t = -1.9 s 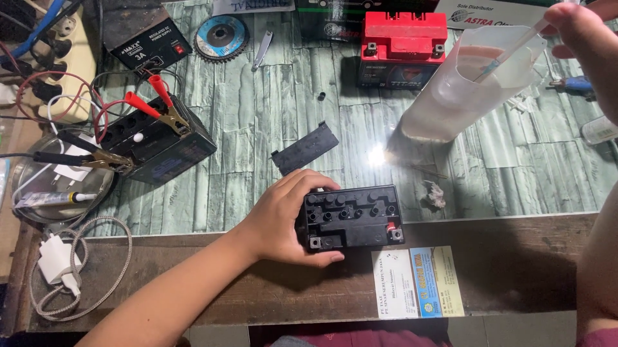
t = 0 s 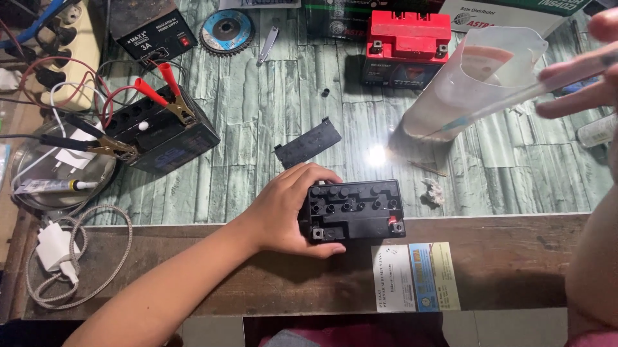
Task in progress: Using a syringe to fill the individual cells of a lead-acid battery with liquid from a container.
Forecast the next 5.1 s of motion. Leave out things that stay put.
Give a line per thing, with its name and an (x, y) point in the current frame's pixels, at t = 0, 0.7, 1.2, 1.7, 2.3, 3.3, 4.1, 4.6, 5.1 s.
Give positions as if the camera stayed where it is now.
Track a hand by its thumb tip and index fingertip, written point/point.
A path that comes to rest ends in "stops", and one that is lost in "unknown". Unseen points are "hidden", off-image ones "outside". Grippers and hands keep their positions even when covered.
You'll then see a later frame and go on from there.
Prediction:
thin clear plastic syringe: (526, 93) (411, 141) (403, 150) (368, 179) (363, 183) (364, 183) (358, 182) (358, 184) (359, 188)
right hand: outside/(591, 34) (394, 146)/(494, 35) (389, 158)/(495, 38) (367, 195)/(415, 108) (368, 198)/(397, 122) (364, 190)/(400, 115) (367, 196)/(396, 119) (363, 195)/(388, 129) (365, 201)/(378, 136)

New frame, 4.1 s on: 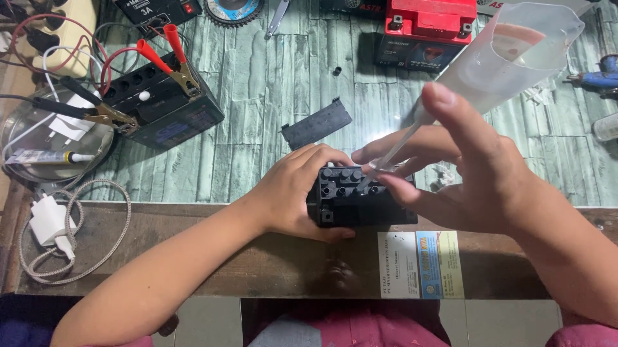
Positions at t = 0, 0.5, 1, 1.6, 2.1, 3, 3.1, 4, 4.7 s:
left hand: (348, 238)/(351, 166) (350, 238)/(350, 165) (350, 238)/(350, 165) (350, 239)/(350, 164) (364, 199)/(360, 178) (360, 189)/(359, 180) (364, 192)/(362, 180) (363, 188)/(359, 182) (368, 191)/(365, 181)
right hand: (386, 180)/(438, 93) (381, 180)/(423, 106) (382, 186)/(409, 113) (381, 185)/(429, 105) (377, 181)/(415, 119) (372, 177)/(419, 119) (372, 176)/(426, 120) (373, 172)/(425, 116) (375, 170)/(423, 115)

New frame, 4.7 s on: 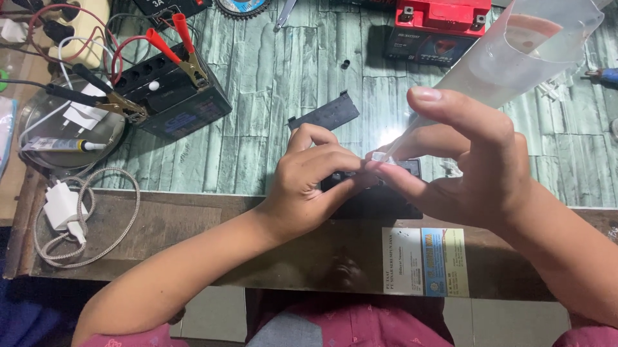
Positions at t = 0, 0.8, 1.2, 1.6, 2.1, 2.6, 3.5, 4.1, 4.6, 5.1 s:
right hand: (378, 160)/(427, 103) (375, 160)/(420, 110) (372, 160)/(417, 111) (373, 160)/(415, 110) (374, 161)/(413, 114) (376, 163)/(413, 115) (375, 162)/(407, 116) (375, 161)/(402, 120) (374, 161)/(392, 126) (370, 161)/(390, 130)

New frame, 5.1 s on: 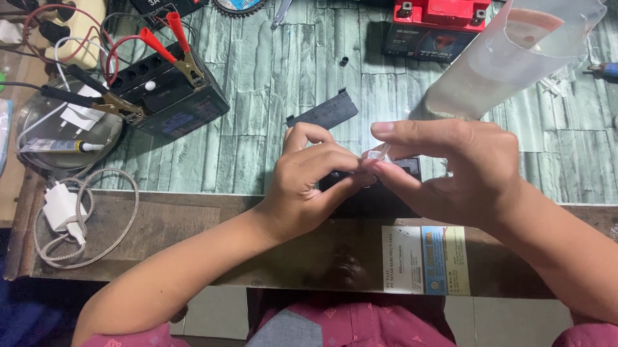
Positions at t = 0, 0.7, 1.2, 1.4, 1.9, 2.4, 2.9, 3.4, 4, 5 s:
thin clear plastic syringe: (377, 154) (377, 154) (379, 153) (388, 150) (386, 148) (386, 146) (387, 146) (394, 143) (411, 143) hidden
left hand: (368, 179)/(365, 173) (368, 178)/(364, 174) (369, 177)/(369, 168) (369, 176)/(371, 160) (364, 177)/(367, 166) (360, 173)/(363, 167) (362, 174)/(364, 167) (360, 168)/(363, 157) (331, 134)/(351, 141) (319, 120)/(341, 147)
right hand: (369, 160)/(389, 128) (366, 160)/(383, 134) (362, 158)/(387, 132) (374, 156)/(406, 125) (373, 156)/(406, 125) (376, 148)/(405, 125) (376, 145)/(409, 122) (383, 144)/(417, 119) (411, 128)/(470, 93) unknown

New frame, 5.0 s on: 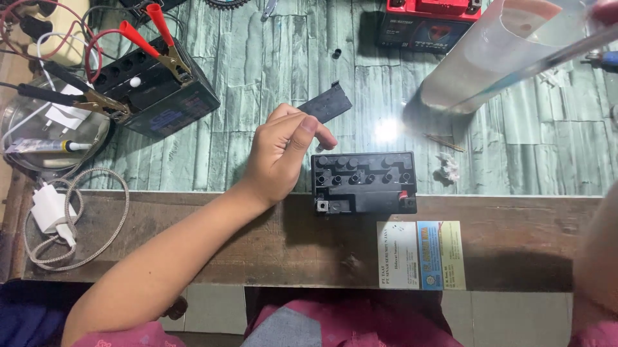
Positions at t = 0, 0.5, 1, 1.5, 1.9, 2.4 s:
thin clear plastic syringe: hidden hidden (542, 22) outside outside (581, 0)
left hand: (310, 118)/(334, 145) (334, 119)/(350, 133) (553, 17)/outside (587, 13)/(588, 15) (575, 21)/(570, 22) (569, 19)/(557, 36)

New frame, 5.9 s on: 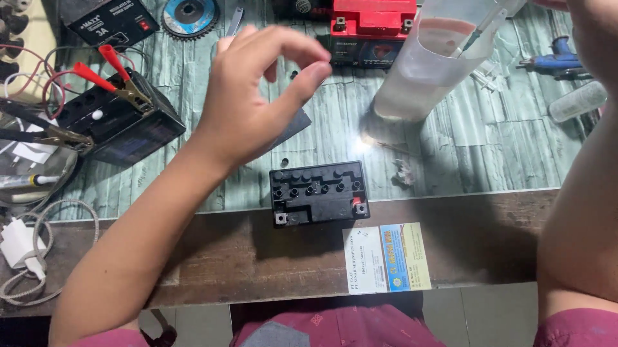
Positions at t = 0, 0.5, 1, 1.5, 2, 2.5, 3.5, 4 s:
thin clear plastic syringe: hidden hidden hidden (355, 115) (313, 153) (302, 162) (295, 168) (298, 171)
left hand: (325, 69)/(324, 70) (247, 249)/(284, 148) (301, 255)/(296, 172) (302, 252)/(296, 172) stops

